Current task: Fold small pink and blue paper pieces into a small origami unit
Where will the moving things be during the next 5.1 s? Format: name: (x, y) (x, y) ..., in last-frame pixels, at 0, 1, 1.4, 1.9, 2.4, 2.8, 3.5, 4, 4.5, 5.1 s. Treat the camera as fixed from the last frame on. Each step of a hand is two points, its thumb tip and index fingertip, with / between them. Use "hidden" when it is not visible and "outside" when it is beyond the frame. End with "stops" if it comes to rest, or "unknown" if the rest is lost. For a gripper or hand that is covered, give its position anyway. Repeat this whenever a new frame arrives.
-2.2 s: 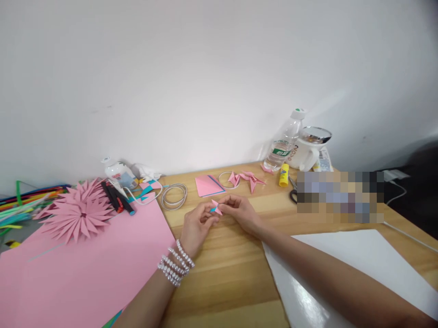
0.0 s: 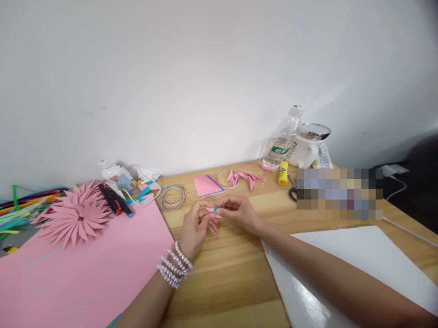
small pink and blue origami piece: (215, 212) (213, 210) (208, 208) (223, 228) (237, 255) (237, 253) (211, 216) (200, 206) stops
black-handled scissors: (293, 191) (293, 191) (293, 191) (293, 191) (293, 191) (293, 191) (286, 196) (243, 210) (219, 229) (220, 229)
left hand: (215, 213)/(212, 210) (215, 210)/(211, 204) (212, 207)/(214, 205) (225, 222)/(225, 227) (241, 251)/(240, 254) (240, 247)/(239, 250) (212, 212)/(216, 209) (202, 206)/(205, 199) (199, 201)/(197, 210) (200, 200)/(204, 195)
right hand: (217, 213)/(217, 208) (218, 212)/(218, 209) (215, 213)/(211, 212) (233, 187)/(230, 190) (233, 174)/(236, 179) (251, 169)/(249, 174) (289, 198)/(291, 188) (250, 203)/(232, 201) (219, 221)/(212, 232) (214, 224)/(212, 237)

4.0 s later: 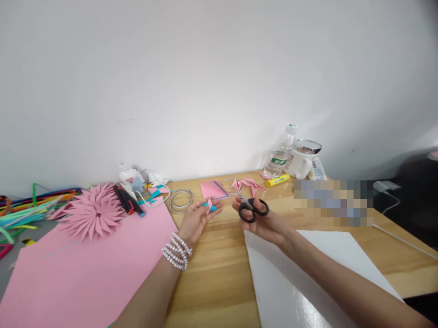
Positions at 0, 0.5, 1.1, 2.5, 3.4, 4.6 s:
black-handled scissors: (249, 207) (228, 222) (229, 223) (228, 222) stops
left hand: (212, 206)/(214, 200) (209, 201)/(207, 209) (210, 200)/(213, 196) stops
right hand: (255, 202)/(239, 202) (228, 218)/(220, 228) (223, 221)/(221, 233) (220, 222)/(219, 232) (220, 219)/(219, 230) (221, 216)/(219, 228)

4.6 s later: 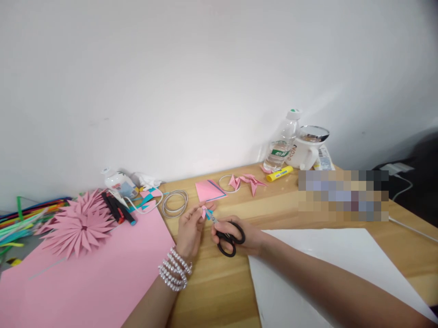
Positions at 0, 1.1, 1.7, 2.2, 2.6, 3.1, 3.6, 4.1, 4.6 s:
right hand: (215, 225)/(214, 238) (218, 238)/(211, 238) (221, 239)/(216, 240) (220, 238)/(213, 237) (219, 239)/(218, 241) (224, 239)/(218, 236) (219, 227)/(214, 229) (221, 241)/(223, 244) (225, 238)/(221, 240)

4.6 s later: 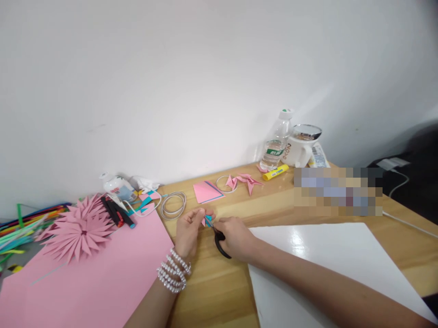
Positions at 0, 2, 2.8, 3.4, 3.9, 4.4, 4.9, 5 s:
small pink and blue origami piece: (206, 219) (215, 227) (206, 214) (210, 215) stops
black-handled scissors: (218, 236) hidden (267, 198) stops
left hand: (207, 210)/(209, 211) (214, 216)/(216, 219) (203, 208)/(206, 207) (209, 212)/(210, 213) (210, 214)/(212, 214) (212, 215)/(213, 215) (213, 216)/(212, 212) (214, 216)/(210, 211)

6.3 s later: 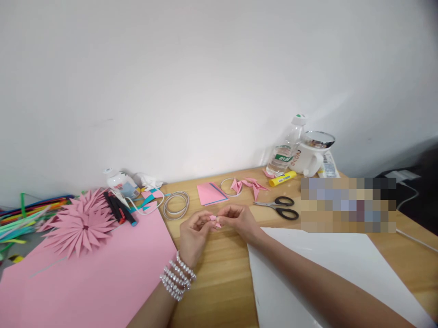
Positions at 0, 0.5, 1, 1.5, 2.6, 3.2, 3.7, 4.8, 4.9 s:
left hand: (217, 221)/(213, 216) (218, 221)/(213, 216) (217, 222)/(212, 217) (216, 222)/(212, 218) (216, 224)/(213, 219) (209, 227)/(211, 225) (215, 222)/(212, 212) (220, 224)/(214, 217) (219, 226)/(214, 216)

